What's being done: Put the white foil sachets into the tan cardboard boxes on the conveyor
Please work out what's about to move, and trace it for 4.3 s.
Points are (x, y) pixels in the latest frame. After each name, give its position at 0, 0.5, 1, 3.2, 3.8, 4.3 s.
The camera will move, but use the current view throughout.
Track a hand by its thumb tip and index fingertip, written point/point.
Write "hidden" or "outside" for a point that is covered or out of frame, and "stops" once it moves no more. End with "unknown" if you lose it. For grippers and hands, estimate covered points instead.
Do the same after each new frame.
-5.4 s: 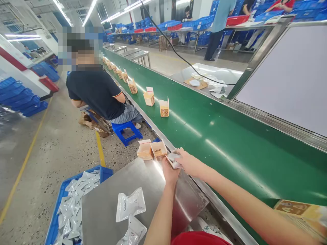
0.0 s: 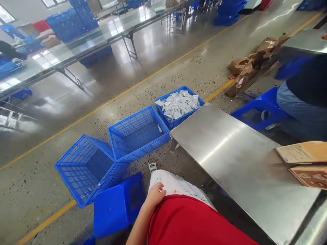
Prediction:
blue plastic crate of sachets: (180, 107) (180, 107) (180, 107) (180, 107) (175, 102) (175, 104)
left hand: (161, 189)/(162, 186) (130, 166)/(132, 164) (144, 139)/(145, 139) (158, 113)/(158, 114) (165, 111)/(163, 111) (165, 113)/(163, 112)

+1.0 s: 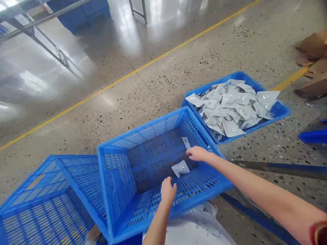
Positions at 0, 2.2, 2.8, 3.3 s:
blue plastic crate of sachets: (237, 108) (237, 108) (223, 103) (225, 106)
left hand: (174, 188)/(173, 183) (208, 132)/(206, 132) (203, 119)/(197, 117) (205, 123)/(200, 121)

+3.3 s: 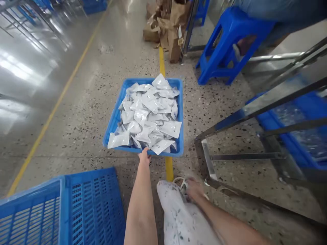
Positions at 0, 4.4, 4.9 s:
blue plastic crate of sachets: (146, 117) (130, 191) (130, 191)

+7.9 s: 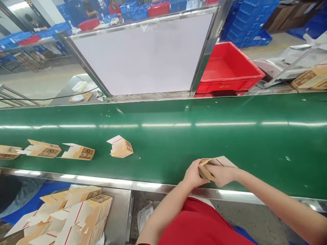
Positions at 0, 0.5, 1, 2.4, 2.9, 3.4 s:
tan cardboard box: (212, 169) (158, 164) (113, 160) stops
handful of white foil sachets: hidden hidden hidden hidden outside (99, 240)
left hand: (210, 183)/(202, 159) (161, 211)/(159, 202) outside outside outside outside/(97, 239)

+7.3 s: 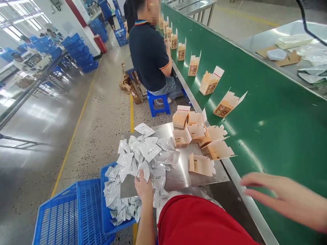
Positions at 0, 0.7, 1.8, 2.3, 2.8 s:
handful of white foil sachets: (144, 170) (280, 171) hidden hidden hidden
tan cardboard box: hidden outside (297, 123) (239, 99) (239, 99)
handful of white foil sachets: hidden hidden hidden (138, 157) (157, 143)
left hand: (147, 178)/(140, 171) (260, 173)/(258, 161) (269, 132)/(276, 114) (148, 158)/(136, 151) (157, 146)/(158, 139)
right hand: (243, 191)/(243, 193) (287, 181)/(273, 163) unknown

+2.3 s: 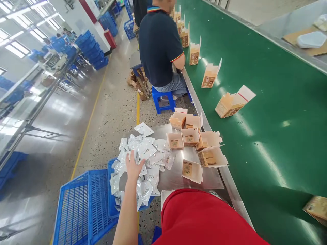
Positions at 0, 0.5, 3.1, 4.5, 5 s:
handful of white foil sachets: (134, 157) (148, 147) hidden hidden hidden
left hand: (143, 158)/(133, 151) (147, 150)/(150, 143) (143, 134)/(146, 138) unknown

